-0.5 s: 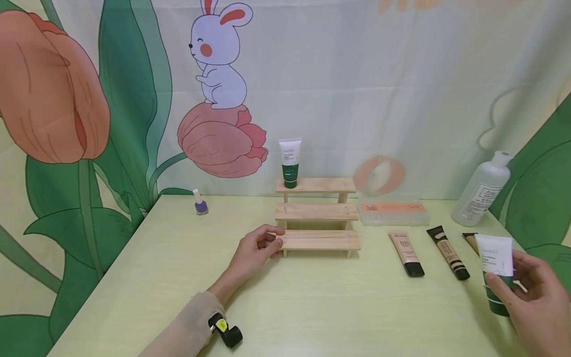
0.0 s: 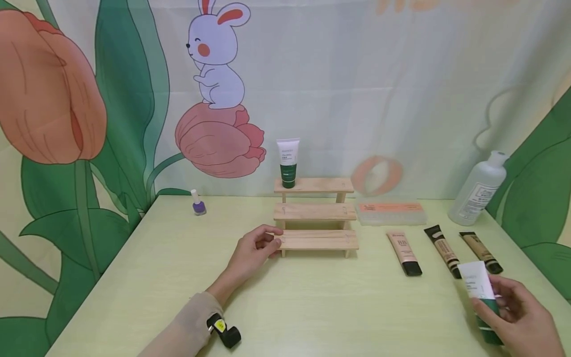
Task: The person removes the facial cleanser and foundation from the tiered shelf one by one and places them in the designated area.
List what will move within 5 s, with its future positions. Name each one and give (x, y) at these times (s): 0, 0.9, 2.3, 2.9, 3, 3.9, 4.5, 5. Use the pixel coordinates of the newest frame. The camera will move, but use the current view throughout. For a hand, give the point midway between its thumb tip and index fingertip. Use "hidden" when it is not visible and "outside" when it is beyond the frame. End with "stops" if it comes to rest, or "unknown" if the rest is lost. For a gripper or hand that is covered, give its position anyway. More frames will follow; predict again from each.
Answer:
white and green facial cleanser tube: (482, 300) (471, 311) stops
right hand: (464, 277) (449, 283) (434, 217) (373, 175) (364, 171) (307, 161) (289, 163) (290, 163)

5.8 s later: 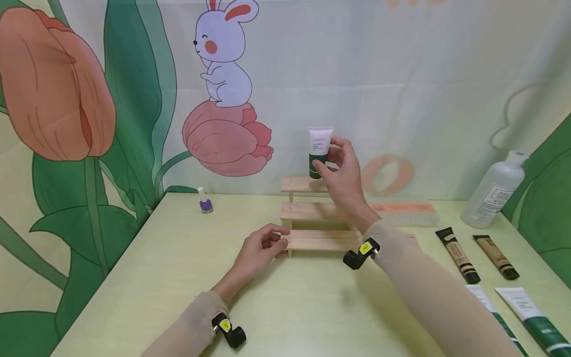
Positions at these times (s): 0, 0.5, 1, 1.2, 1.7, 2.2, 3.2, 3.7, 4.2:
white and green facial cleanser tube: (319, 153) (364, 142) (409, 138) (424, 138) (454, 154) (459, 195) (450, 270) (440, 299) (438, 317)
right hand: (317, 153) (358, 143) (400, 139) (414, 140) (441, 154) (447, 191) (438, 254) (428, 275) (421, 286)

